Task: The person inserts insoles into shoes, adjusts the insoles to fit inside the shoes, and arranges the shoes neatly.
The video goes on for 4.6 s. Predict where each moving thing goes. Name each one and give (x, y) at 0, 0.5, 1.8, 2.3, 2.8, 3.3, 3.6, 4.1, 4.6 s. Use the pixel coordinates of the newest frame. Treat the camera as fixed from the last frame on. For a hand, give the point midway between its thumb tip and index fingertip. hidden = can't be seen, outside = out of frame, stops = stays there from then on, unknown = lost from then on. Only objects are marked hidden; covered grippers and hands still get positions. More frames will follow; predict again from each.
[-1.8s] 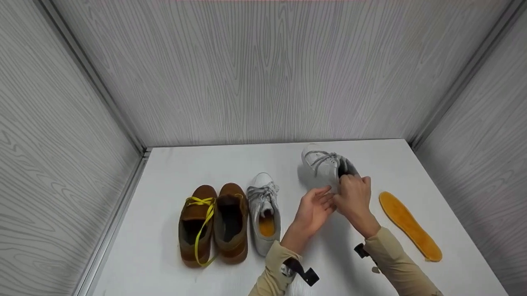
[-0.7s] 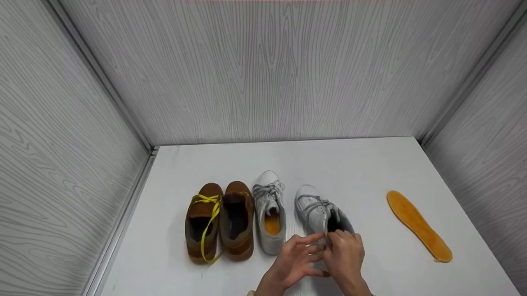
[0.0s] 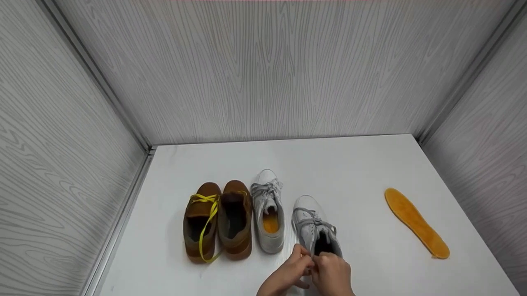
white sneaker with grey laces: (316, 234) (314, 242) stops
orange insole: (417, 223) (417, 223) (417, 223) (417, 223) (417, 223) (417, 223) (415, 221) (412, 224) (407, 228)
left hand: (308, 254) (307, 243) (309, 222) (308, 224) (310, 223) (320, 226) stops
right hand: (314, 265) (312, 248) (320, 226) (320, 227) (319, 228) (391, 215) (406, 220) (408, 226) (401, 228)

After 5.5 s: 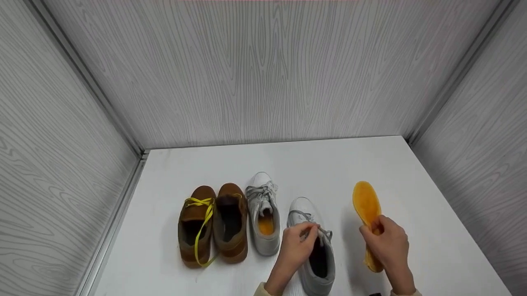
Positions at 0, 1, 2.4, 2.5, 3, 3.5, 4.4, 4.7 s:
orange insole: (371, 223) (324, 241) (341, 251) (339, 255) (333, 273) (324, 261) (317, 260) (317, 261)
right hand: (363, 223) (322, 257) (331, 251) (331, 258) (328, 284) (319, 272) (309, 254) (311, 267)

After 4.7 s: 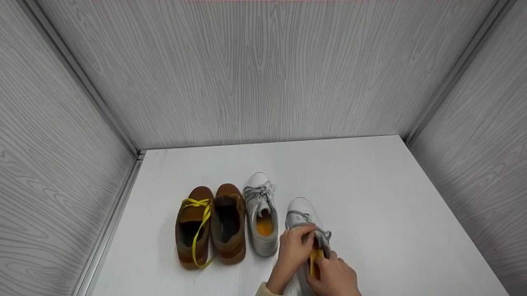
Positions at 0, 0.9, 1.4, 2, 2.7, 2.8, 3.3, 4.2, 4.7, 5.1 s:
right hand: (310, 268) (306, 266) (306, 258) (303, 248) (304, 253) (304, 254) (309, 263) (308, 255) stops

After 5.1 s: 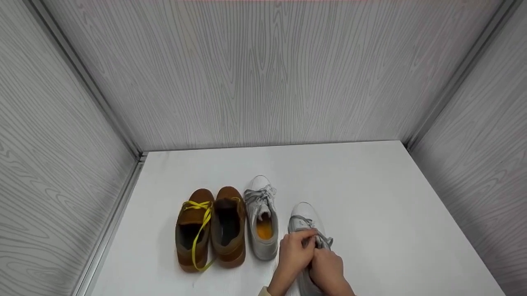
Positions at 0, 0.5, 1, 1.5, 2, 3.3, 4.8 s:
white sneaker with grey laces: (311, 248) (311, 249) (311, 248) (310, 246) (298, 221) (290, 214) (291, 214)
left hand: (313, 230) (312, 232) (305, 244) (299, 240) (291, 227) (207, 221) (210, 225)
right hand: (308, 256) (310, 253) (323, 248) (318, 248) (309, 222) (291, 207) (275, 222)

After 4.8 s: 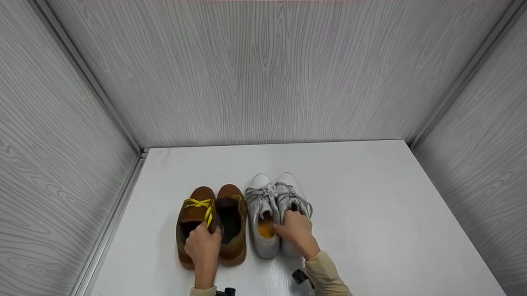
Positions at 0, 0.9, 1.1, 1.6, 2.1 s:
white sneaker with grey laces: (292, 213) (293, 212) (296, 211) (305, 209) hidden
white sneaker with grey laces: (263, 215) (265, 214) (268, 213) (276, 211) hidden
pair of brown shoes with yellow laces: (212, 226) (215, 224) (218, 223) (229, 220) hidden
left hand: (210, 223) (215, 222) (219, 220) (230, 216) unknown
right hand: (276, 221) (281, 216) (283, 214) (293, 212) unknown

